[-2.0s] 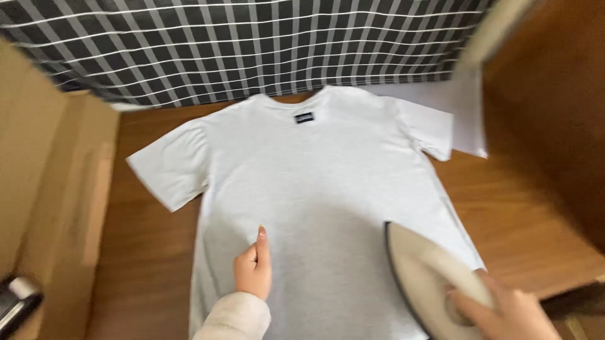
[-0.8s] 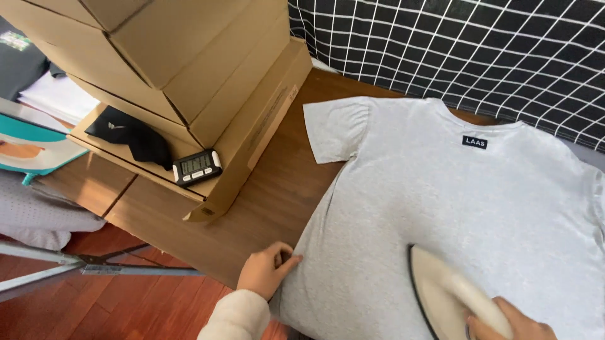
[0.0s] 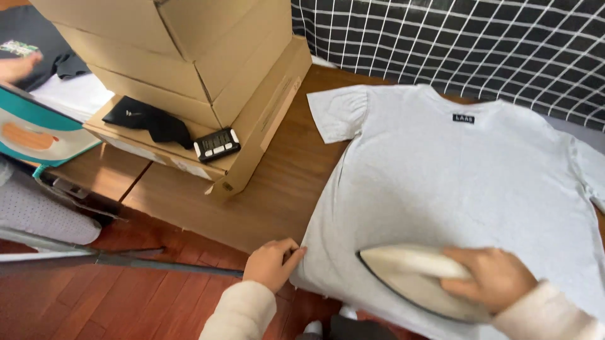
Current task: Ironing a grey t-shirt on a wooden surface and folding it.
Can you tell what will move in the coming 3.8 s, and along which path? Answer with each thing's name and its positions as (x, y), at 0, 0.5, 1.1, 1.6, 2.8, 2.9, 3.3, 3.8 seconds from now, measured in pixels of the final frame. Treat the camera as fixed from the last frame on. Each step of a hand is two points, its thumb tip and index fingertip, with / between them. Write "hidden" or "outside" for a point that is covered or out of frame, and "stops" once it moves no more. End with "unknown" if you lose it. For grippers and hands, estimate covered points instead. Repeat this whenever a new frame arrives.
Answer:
cream clothes iron: (427, 280) (403, 280) (392, 281) (381, 276) (361, 274) (358, 275) (355, 276) (369, 266)
left hand: (303, 250)/(293, 262) (302, 247)/(294, 253) (298, 248)/(292, 258) (296, 249)/(290, 259) (299, 244)/(290, 251) stops
right hand: (444, 285)/(438, 256) (416, 279)/(419, 260) (401, 275)/(411, 266) (387, 273)/(396, 255) (372, 277)/(377, 253) (372, 279)/(377, 258) (367, 277)/(375, 259) (378, 263)/(394, 248)

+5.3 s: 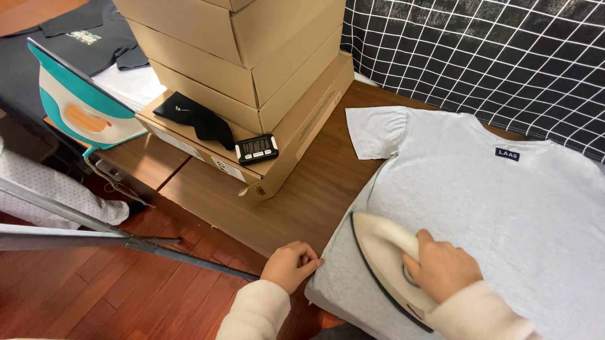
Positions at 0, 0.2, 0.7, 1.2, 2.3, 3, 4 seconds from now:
cream clothes iron: (397, 264) (398, 265) (402, 253) (404, 253) (406, 278) (396, 272) (358, 263)
right hand: (407, 255)/(424, 253) (403, 257)/(421, 253) (403, 238)/(426, 242) (406, 243)/(410, 244) (419, 279)/(418, 279) (404, 265)/(406, 283) (368, 252)/(364, 249)

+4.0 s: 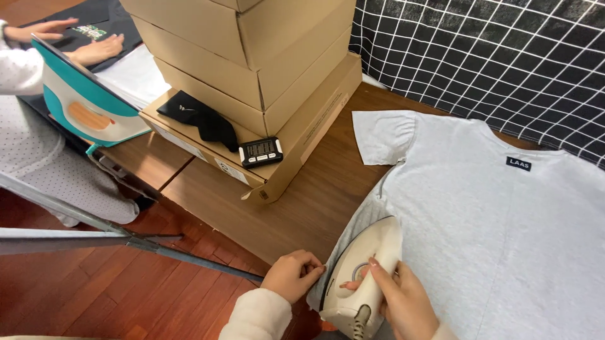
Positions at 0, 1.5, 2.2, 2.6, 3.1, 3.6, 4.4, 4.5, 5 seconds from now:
cream clothes iron: (364, 274) (359, 273) (360, 269) (374, 270) (387, 268) (446, 267) (431, 259) (429, 262) (433, 247)
left hand: (322, 268)/(321, 274) (322, 270)/(319, 271) (321, 269)/(318, 273) (323, 270)/(319, 273) (323, 269)/(318, 274) (333, 264)/(321, 268) (331, 262)/(322, 258) (344, 258)/(347, 239) (383, 252)/(372, 221)
right hand: (374, 262)/(370, 259) (365, 263)/(360, 258) (368, 253)/(362, 253) (385, 253)/(380, 248) (398, 254)/(387, 251) (451, 257)/(457, 275) (428, 244)/(431, 249) (423, 251)/(428, 253) (434, 233)/(437, 232)

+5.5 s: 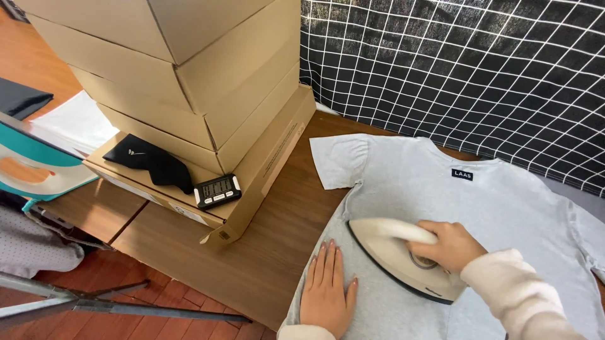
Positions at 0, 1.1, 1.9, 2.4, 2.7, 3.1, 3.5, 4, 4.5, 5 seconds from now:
cream clothes iron: (408, 255) (407, 256) (406, 249) (410, 243) (419, 277) (403, 269) (402, 270) (401, 268) (410, 286) (408, 257)
left hand: (356, 280)/(338, 248) (356, 281)/(336, 248) (356, 284)/(347, 253) (358, 287)/(342, 254) (356, 286)/(336, 252) (356, 287)/(353, 259) (358, 288)/(350, 257) (356, 289)/(344, 256) (356, 288)/(339, 254) (352, 287)/(344, 257)
right hand: (412, 246)/(418, 250) (411, 247)/(409, 247) (403, 235)/(410, 241) (405, 224)/(420, 237) (420, 266)/(422, 270) (403, 256)/(410, 263) (401, 257)/(407, 262) (398, 255)/(403, 259) (408, 278)/(412, 280) (405, 240)/(413, 247)

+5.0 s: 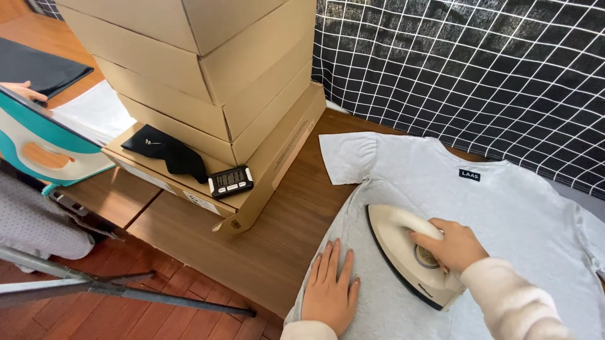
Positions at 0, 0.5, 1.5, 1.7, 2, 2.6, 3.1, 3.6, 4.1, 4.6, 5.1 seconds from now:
cream clothes iron: (414, 252) (414, 249) (412, 240) (412, 234) (416, 240) (425, 286) (426, 276) (411, 314) outside outside (466, 298)
left hand: (358, 280)/(351, 251) (362, 283)/(350, 250) (368, 289)/(348, 251) (366, 289)/(347, 251) (367, 287)/(343, 249) (365, 285)/(341, 248) (368, 293)/(344, 250) (317, 270)/(333, 247) (317, 268)/(334, 247) (313, 270)/(334, 249) (358, 279)/(360, 255)
right hand: (412, 235)/(420, 243) (411, 234)/(419, 241) (411, 225)/(418, 232) (414, 216)/(422, 224) (418, 225)/(423, 231) (432, 281)/(433, 281) (428, 265)/(429, 269) (424, 321)/(423, 318) outside outside (474, 295)/(470, 294)

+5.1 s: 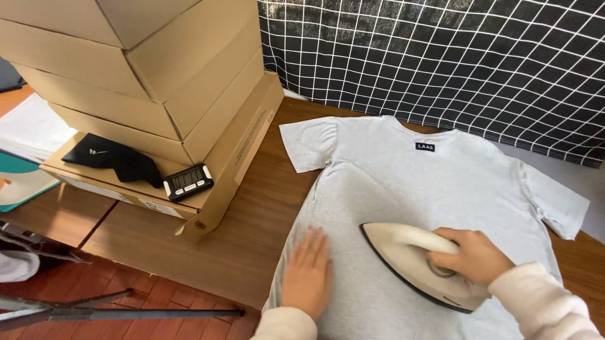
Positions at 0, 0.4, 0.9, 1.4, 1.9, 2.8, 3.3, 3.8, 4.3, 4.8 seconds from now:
cream clothes iron: (427, 262) (428, 324) (475, 299) (470, 334) (536, 336) (443, 277) (542, 328) (537, 333) (532, 339) (413, 244)
left hand: (329, 260)/(328, 237) (347, 267)/(339, 238) (351, 272)/(341, 239) (352, 272)/(342, 239) (353, 273)/(342, 240) (351, 274)/(341, 242) (352, 277)/(342, 243) (352, 277)/(341, 243) (351, 278)/(341, 245) (350, 278)/(352, 255)
right hand: (433, 257)/(430, 257) outside/(442, 337) (484, 296)/(482, 296) outside (564, 328)/outside (457, 258)/(449, 271) (572, 314)/outside unknown

